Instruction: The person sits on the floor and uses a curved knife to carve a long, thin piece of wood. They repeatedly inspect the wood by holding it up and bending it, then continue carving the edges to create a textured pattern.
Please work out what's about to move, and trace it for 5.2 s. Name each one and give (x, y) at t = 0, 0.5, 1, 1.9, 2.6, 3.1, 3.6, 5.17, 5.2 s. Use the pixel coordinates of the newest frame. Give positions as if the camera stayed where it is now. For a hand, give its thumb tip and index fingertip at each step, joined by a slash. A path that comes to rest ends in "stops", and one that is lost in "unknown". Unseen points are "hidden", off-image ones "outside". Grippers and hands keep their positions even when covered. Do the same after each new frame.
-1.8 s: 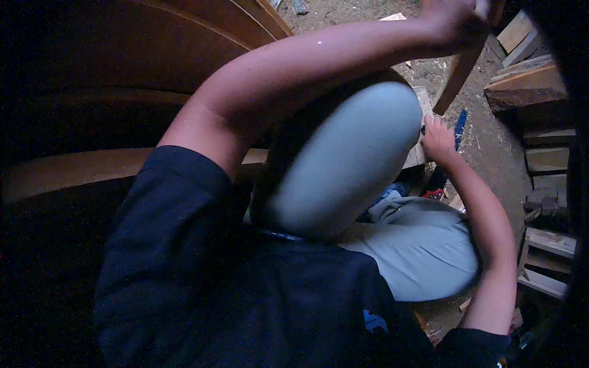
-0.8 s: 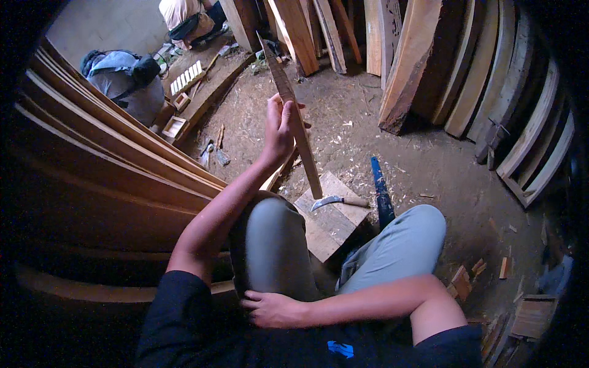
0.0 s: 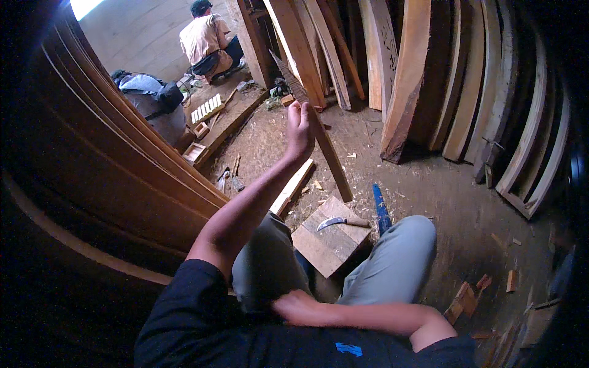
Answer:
long thin wooden slat with a carved pointed tip: (319, 134) (304, 120) (307, 136) (305, 133) (316, 143) (311, 145) (321, 147) (319, 130) (321, 130)
left hand: (303, 103)/(309, 104) (283, 87)/(288, 89) (298, 113)/(300, 114) (296, 113)/(296, 112) (293, 106)/(297, 110) (295, 113)/(300, 118) (307, 120)/(315, 125) (273, 109)/(277, 112) (274, 109)/(278, 112)
right hand: (286, 317)/(280, 310) (275, 300)/(264, 284) (266, 302)/(264, 290) (277, 304)/(275, 289) (282, 292)/(293, 282) (345, 140)/(352, 131) (329, 163)/(332, 162) (352, 154)/(356, 141) (353, 154)/(357, 142)

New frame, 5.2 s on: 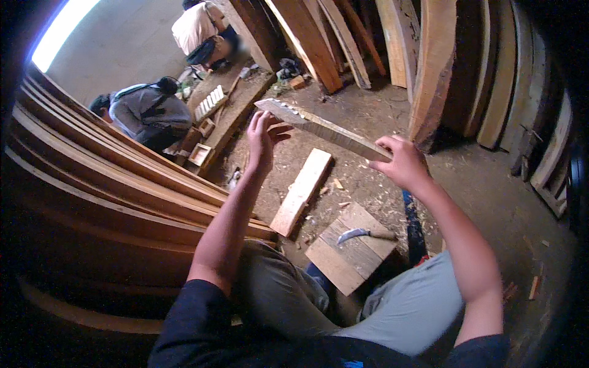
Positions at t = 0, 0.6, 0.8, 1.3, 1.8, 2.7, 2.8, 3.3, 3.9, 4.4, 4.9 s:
long thin wooden slat with a carved pointed tip: (331, 133) (382, 134) (394, 138) (395, 132) (395, 136) (384, 153) (384, 154) (379, 166) (375, 177) (383, 175) (378, 146)
left hand: (267, 112)/(274, 114) (299, 115)/(317, 123) (312, 125)/(325, 130) (302, 124)/(302, 120) (324, 135)/(318, 121) (337, 165)/(340, 160) (338, 166)/(340, 161) (339, 179)/(342, 176) (348, 185)/(348, 180) (338, 153)/(339, 154) (322, 145)/(322, 129)
right hand: (375, 164)/(380, 147) (421, 148)/(420, 137) (434, 147)/(432, 139) (432, 139)/(428, 131) (436, 134)/(429, 128) (420, 136)/(412, 133) (417, 139)/(411, 133) (414, 141)/(406, 139) (414, 150)/(409, 148) (414, 155)/(409, 151) (417, 169)/(420, 155)

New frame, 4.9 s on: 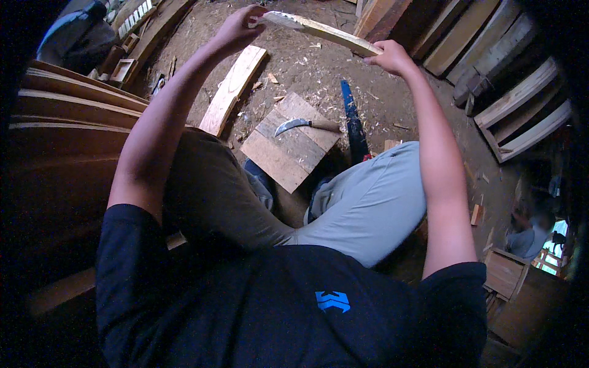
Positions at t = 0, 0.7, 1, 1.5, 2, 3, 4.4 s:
long thin wooden slat with a carved pointed tip: (327, 33) (298, 59) (290, 70) (296, 66) (266, 55) (282, 63) (300, 65)
left hand: (264, 26)/(266, 12) (303, 69)/(317, 49) (294, 79)/(297, 72) (292, 80)/(293, 71) (259, 66)/(253, 59) (268, 74)/(278, 63) (307, 78)/(310, 64)
right hand: (367, 61)/(369, 51) (326, 79)/(329, 68) (318, 86)/(316, 62) (316, 74)/(315, 54) (417, 95)/(400, 42) (365, 80)/(359, 17) (322, 28)/(322, 7)

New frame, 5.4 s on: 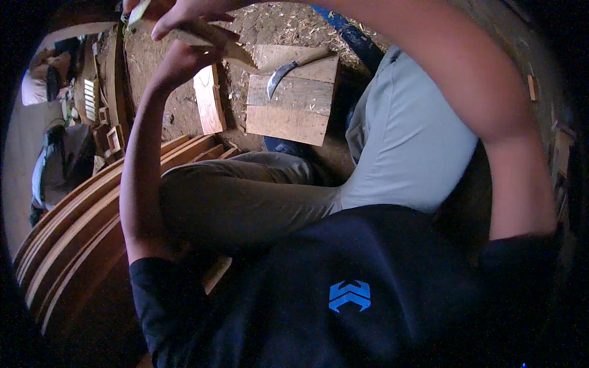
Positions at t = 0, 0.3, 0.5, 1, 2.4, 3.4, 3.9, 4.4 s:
long thin wooden slat with a carved pointed tip: (198, 33) (203, 52) (214, 48) stops
left hand: (222, 51)/(228, 35) (217, 65)/(222, 48) (227, 62)/(232, 44) (216, 65)/(222, 44) (219, 61)/(215, 42) (218, 62)/(214, 42) (220, 63)/(221, 44) (220, 60)/(220, 41)
right hand: (166, 28)/(144, 1) (140, 68)/(119, 48) (149, 62)/(138, 42) (148, 61)/(146, 41) (154, 60)/(140, 39) (151, 61)/(135, 39) (161, 59)/(140, 38) (164, 60)/(131, 38)

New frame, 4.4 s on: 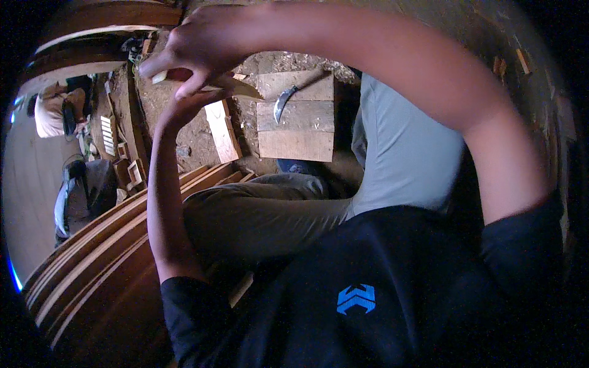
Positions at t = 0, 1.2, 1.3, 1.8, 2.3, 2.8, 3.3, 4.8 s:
long thin wooden slat with a carved pointed tip: (219, 82) outside outside outside (165, 6) (159, 13) (158, 6) (153, 21)
left hand: (227, 91)/(225, 74) (133, 86)/(147, 80) (133, 84)/(145, 77) (117, 90)/(124, 84) (110, 95)/(116, 90) (104, 97)/(105, 97) (98, 101)/(99, 97) (88, 117)/(93, 105)

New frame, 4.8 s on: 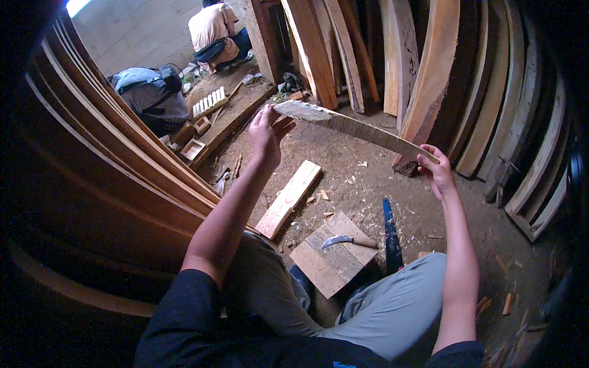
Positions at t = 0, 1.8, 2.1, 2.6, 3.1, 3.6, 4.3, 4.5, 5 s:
long thin wooden slat with a carved pointed tip: (361, 131) (334, 182) (333, 182) (333, 183) (352, 193) (358, 198) (360, 201) (360, 204) (347, 203)
left hand: (268, 106)/(277, 105) (326, 139)/(325, 133) (326, 139)/(325, 133) (330, 143)/(328, 139) (345, 156)/(344, 155) (347, 164)/(347, 162) (347, 177)/(348, 168) (351, 180)/(351, 173) (353, 192)/(355, 182)

